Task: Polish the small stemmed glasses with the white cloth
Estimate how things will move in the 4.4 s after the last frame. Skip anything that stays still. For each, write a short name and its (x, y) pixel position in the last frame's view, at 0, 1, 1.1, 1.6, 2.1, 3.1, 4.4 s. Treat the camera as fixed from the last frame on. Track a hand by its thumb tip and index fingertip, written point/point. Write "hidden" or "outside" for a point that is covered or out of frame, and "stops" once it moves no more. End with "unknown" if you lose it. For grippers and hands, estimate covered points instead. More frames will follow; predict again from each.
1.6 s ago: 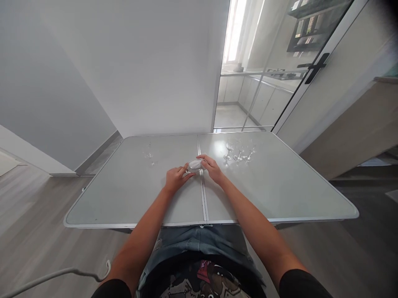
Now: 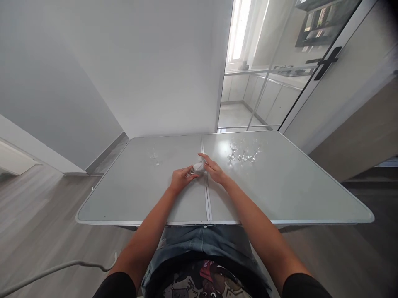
white cloth: (199, 166) (201, 167) (203, 165) (202, 164) (204, 165) (194, 165) (203, 154)
left hand: (198, 175)/(194, 167) (194, 171)/(193, 170) (194, 171)/(194, 169) (195, 172)/(195, 172) (195, 172)/(195, 172) (195, 172)/(191, 177) (196, 167)/(196, 171)
right hand: (205, 163)/(198, 154) (207, 163)/(200, 156) (210, 162)/(202, 154) (210, 161)/(203, 153) (210, 162)/(203, 156) (202, 170)/(200, 170) (212, 153)/(208, 153)

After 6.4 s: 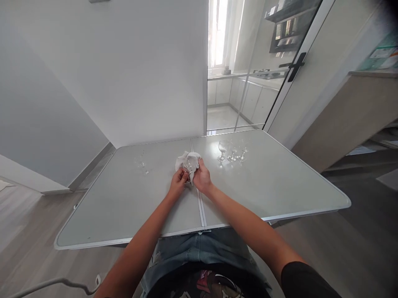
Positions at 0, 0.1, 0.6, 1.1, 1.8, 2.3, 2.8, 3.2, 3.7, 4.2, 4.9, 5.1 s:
white cloth: (188, 160) (187, 161) (184, 168) (185, 173) (186, 180) (191, 183) (190, 183) (185, 171) (186, 170) (186, 174) (189, 176) (192, 174)
small clear stemmed glass: (190, 165) (186, 164) (180, 169) (178, 168) (174, 167) (176, 168) (174, 169) (173, 169) (174, 168) (173, 168) (176, 170) (177, 174)
left hand: (189, 173)/(189, 174) (186, 171)/(187, 173) (182, 171)/(184, 175) (178, 172)/(179, 165) (176, 172)/(176, 163) (176, 174)/(177, 163) (175, 174)/(176, 164) (176, 173)/(174, 164) (177, 172)/(174, 164) (175, 174)/(174, 163) (181, 177)/(179, 164) (188, 178)/(184, 170)
right hand: (198, 159)/(193, 159) (193, 162)/(190, 161) (183, 173)/(183, 173) unknown

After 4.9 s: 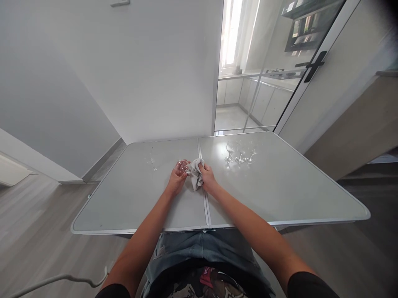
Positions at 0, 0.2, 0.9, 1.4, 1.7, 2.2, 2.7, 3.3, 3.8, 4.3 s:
white cloth: (196, 174) (199, 173) (195, 170) (192, 168) (191, 171) (196, 170) (191, 171) (189, 180) stops
small clear stemmed glass: (183, 167) (184, 172) (175, 176) (173, 175) stops
left hand: (188, 174)/(186, 162) (194, 176)/(191, 168) (191, 171)/(191, 169) (188, 169)/(186, 167) (185, 167)/(183, 165) (188, 169)/(186, 167) stops

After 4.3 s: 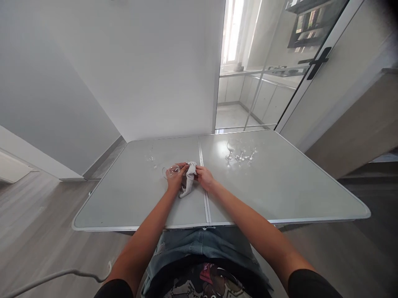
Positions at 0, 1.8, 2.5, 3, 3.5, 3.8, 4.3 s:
white cloth: (189, 178) hidden (242, 182) (240, 179) (243, 192) (243, 192) (234, 179)
small clear stemmed glass: (173, 171) (204, 162) (234, 161) stops
left hand: (188, 166)/(187, 165) (197, 170)/(200, 163) (191, 167)/(194, 164) (190, 167)/(193, 164) (185, 164)/(187, 162) (160, 161)/(153, 159) unknown

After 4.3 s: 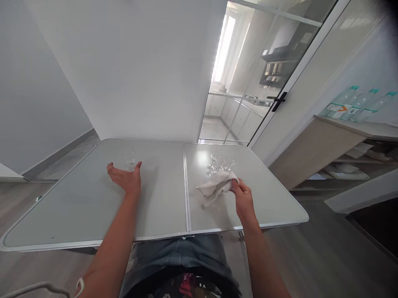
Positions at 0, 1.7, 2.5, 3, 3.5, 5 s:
white cloth: (217, 187) (185, 183) (190, 182) (197, 181) (191, 187) (192, 187)
small clear stemmed glass: (131, 161) (172, 177) (167, 175) (167, 179) hidden (186, 188)
right hand: (233, 180)/(228, 182) (203, 158)/(199, 165) (204, 168)/(200, 164) (209, 171)/(209, 160) (208, 180)/(204, 178) (198, 196)/(193, 190)

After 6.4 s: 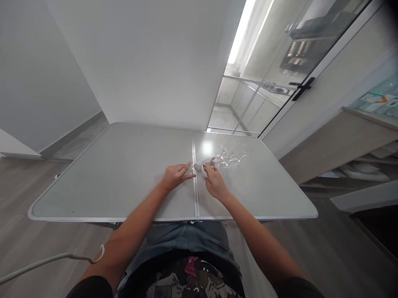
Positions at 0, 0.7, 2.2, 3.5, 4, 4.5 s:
white cloth: (203, 166) (206, 173) (204, 173) (194, 168) (195, 157) (190, 169)
small clear stemmed glass: (195, 168) (198, 173) (197, 172) (194, 159) (193, 162) (190, 160)
left hand: (194, 177)/(192, 165) (195, 182)/(194, 168) (196, 182)/(195, 174) (191, 164)/(189, 172) (190, 172)/(188, 176) (186, 162)/(182, 169)
right hand: (207, 178)/(207, 175) (210, 177)/(211, 174) (210, 176)/(209, 170) (202, 160)/(196, 159) (189, 172)/(189, 169) (200, 160)/(193, 162)

